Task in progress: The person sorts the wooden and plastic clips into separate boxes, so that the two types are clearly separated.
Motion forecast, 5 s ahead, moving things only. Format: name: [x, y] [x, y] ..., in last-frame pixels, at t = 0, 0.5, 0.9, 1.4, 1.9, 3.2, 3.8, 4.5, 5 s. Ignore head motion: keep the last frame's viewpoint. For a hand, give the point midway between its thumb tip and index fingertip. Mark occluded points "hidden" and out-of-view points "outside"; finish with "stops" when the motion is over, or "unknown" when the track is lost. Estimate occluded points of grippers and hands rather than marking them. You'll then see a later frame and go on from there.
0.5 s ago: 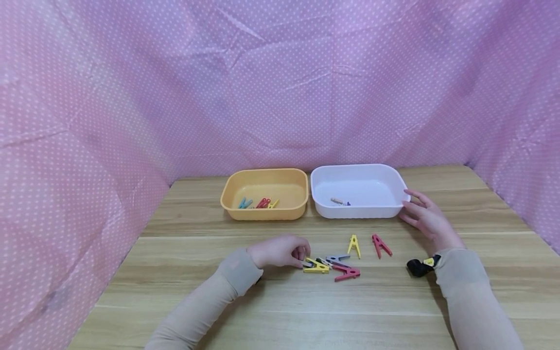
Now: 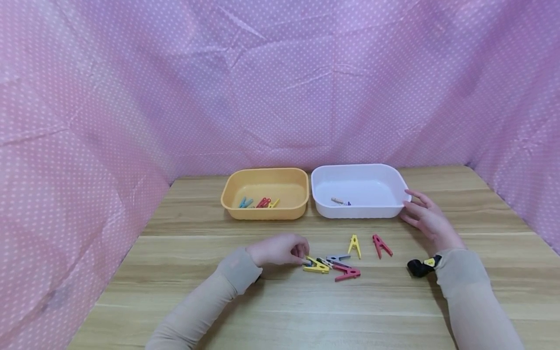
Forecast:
small wooden clip with blue decoration: [306, 262] [303, 262] [302, 255] [304, 249] [307, 241] [320, 206] [327, 187] [330, 172] [335, 173]
left hand: [304, 263] [301, 265] [301, 256] [303, 252] [304, 242] [318, 209] [324, 190] [328, 174] [332, 173]

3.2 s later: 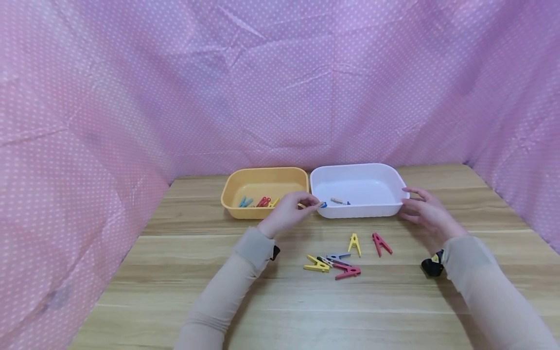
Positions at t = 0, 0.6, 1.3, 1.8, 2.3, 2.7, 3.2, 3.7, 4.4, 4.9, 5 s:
small wooden clip with blue decoration: [320, 205] [327, 186] [330, 172] [335, 172] [337, 171] hidden hidden hidden hidden hidden hidden
left hand: [319, 208] [325, 189] [328, 173] [332, 172] [335, 172] [332, 173] [332, 176] [333, 184] [333, 194] [329, 204] [328, 205]

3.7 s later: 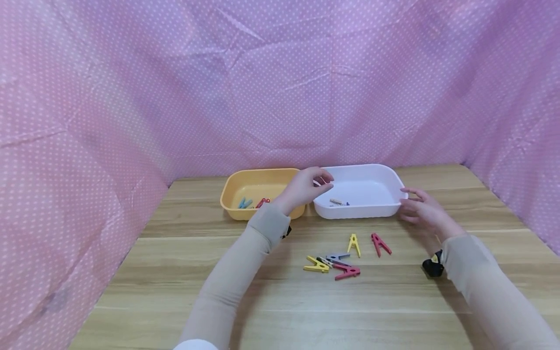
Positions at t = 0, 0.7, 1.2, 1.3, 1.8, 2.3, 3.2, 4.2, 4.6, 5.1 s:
left hand: [332, 184] [332, 194] [329, 205] [328, 206] [323, 210] [320, 219] [318, 243] [315, 263] [315, 266] [315, 269]

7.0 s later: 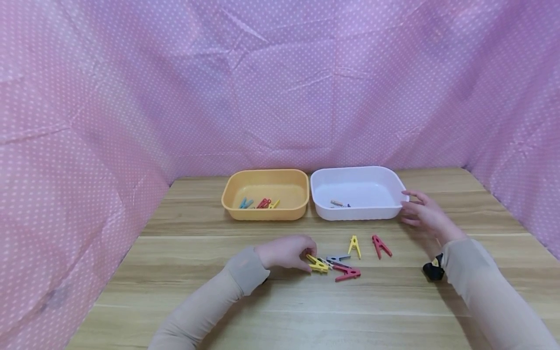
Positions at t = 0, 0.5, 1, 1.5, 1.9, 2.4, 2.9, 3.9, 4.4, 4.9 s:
yellow plastic clip: [318, 264] [314, 259] [307, 252] [300, 240] [294, 231] [289, 213] [284, 199] [273, 178] [272, 173] [283, 200]
left hand: [311, 270] [307, 264] [301, 256] [293, 246] [287, 236] [282, 218] [278, 204] [267, 181] [266, 176] [270, 175]

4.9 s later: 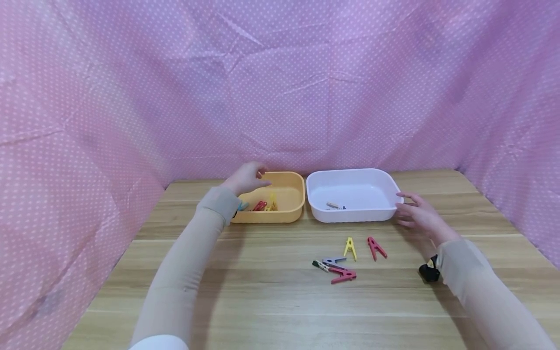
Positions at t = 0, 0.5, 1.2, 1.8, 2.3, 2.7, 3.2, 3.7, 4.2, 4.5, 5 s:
left hand: [266, 178] [267, 181] [270, 188] [274, 196] [281, 207] [287, 212] [295, 222] [299, 235] [307, 246] [312, 254] [316, 264]

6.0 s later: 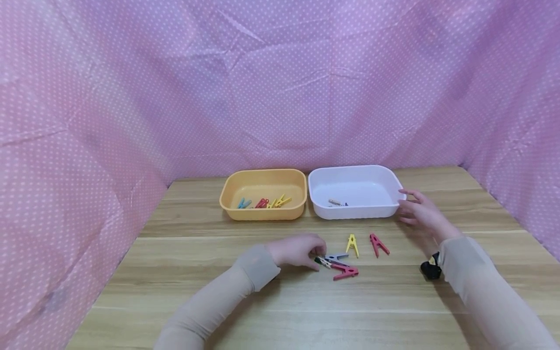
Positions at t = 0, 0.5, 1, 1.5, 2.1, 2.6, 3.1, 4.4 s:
small wooden clip with dark green decoration: [323, 262] [323, 261] [321, 259] [317, 252] [314, 238] [314, 234] [315, 227] [329, 200]
left hand: [322, 267] [321, 267] [319, 265] [315, 258] [311, 241] [312, 238] [313, 230] [326, 203]

